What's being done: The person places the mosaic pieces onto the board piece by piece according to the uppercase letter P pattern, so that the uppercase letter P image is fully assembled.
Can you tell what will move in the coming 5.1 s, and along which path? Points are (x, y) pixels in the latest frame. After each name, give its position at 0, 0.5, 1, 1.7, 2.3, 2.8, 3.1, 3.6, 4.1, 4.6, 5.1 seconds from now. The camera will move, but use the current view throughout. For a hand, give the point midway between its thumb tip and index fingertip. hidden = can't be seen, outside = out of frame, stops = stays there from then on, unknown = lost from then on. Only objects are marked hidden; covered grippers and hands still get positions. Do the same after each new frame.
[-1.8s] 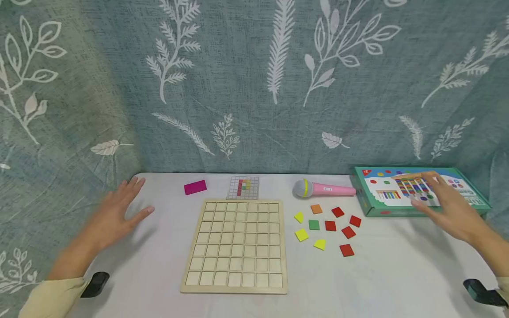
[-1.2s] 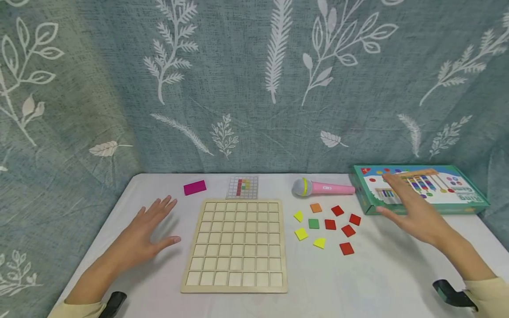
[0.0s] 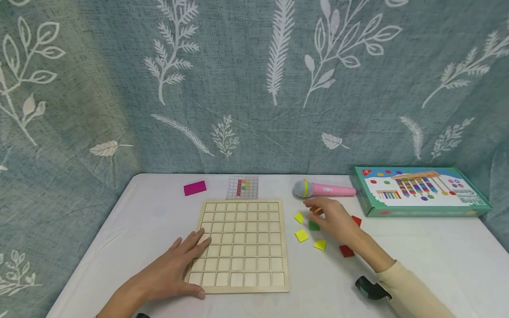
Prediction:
yellow quarter-circle tile: (299, 217) (297, 215) (296, 216) (272, 214) (253, 215) stops
right hand: (295, 209) (286, 212) (282, 212) (256, 207) (239, 209) (237, 210) (237, 211) (254, 208) (292, 203) (301, 205) (302, 205)

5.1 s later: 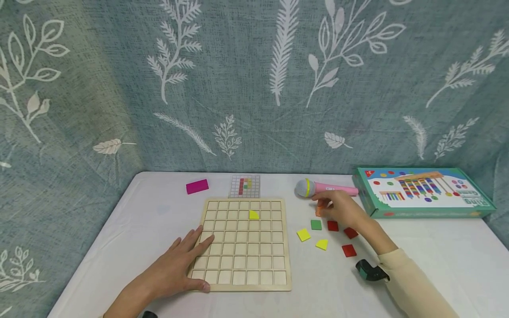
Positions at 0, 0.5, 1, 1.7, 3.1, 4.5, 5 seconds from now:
orange square tile: (320, 211) (306, 212) (282, 211) (251, 214) (245, 215) stops
right hand: (304, 205) (290, 204) (266, 205) (236, 208) (239, 206) (325, 207) (326, 207)

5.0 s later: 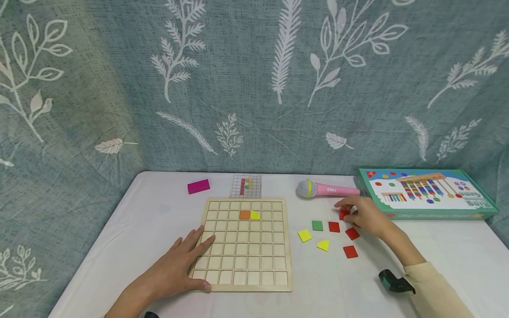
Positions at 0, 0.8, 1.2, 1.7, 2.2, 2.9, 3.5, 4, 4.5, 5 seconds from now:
red square tile: (344, 215) (327, 211) (310, 211) (287, 211) (264, 216) (233, 213) stops
right hand: (327, 211) (311, 205) (295, 204) (272, 205) (248, 211) (218, 208) (219, 208) (220, 210) (225, 208) (259, 209)

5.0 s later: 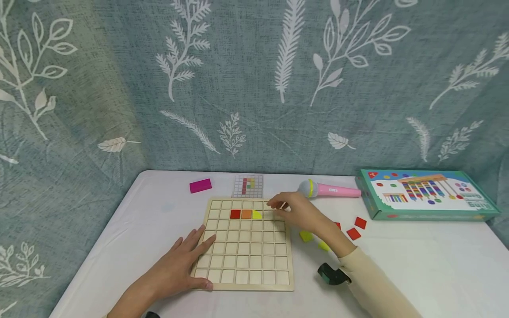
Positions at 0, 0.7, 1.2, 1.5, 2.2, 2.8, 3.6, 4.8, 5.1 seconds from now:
red square tile: (360, 223) (360, 222) (360, 222) (361, 223) (367, 226) (361, 228) (317, 218) (249, 219) (238, 220)
right hand: (260, 208) (321, 212) (341, 220) (342, 222) (347, 223) (345, 220) (302, 212) (236, 212) (225, 213)

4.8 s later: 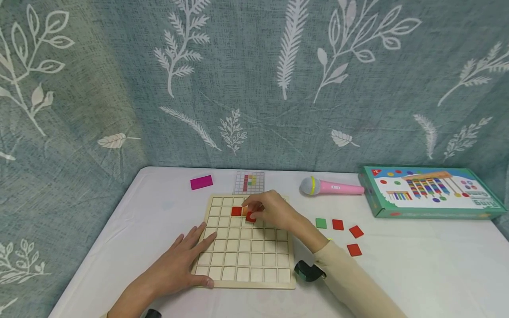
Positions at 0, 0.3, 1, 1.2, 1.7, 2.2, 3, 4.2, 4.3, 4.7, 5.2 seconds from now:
red square tile: (251, 217) (239, 218) (235, 222) stops
red square tile: (356, 231) (356, 231) (356, 231) (356, 231) (356, 231) (356, 231) hidden (363, 236) (363, 234) (352, 226) (327, 223)
right hand: (237, 210) (226, 211) (221, 214) (221, 215) (222, 216) (234, 211) (307, 212) (342, 226) (342, 224) (333, 216) (308, 214)

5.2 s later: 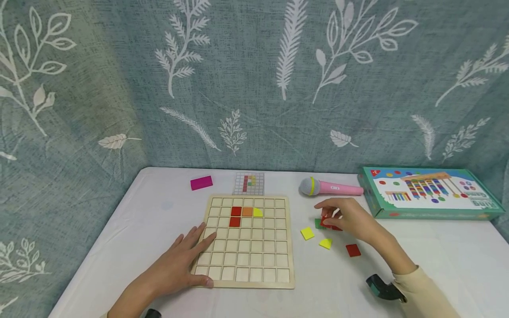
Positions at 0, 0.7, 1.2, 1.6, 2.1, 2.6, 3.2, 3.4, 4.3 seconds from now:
red square tile: (326, 223) (282, 224) (254, 231) (238, 233) (233, 235) stops
right hand: (308, 214) (265, 215) (237, 223) (221, 225) (216, 227) (218, 228) (237, 224) (258, 221) (318, 220)

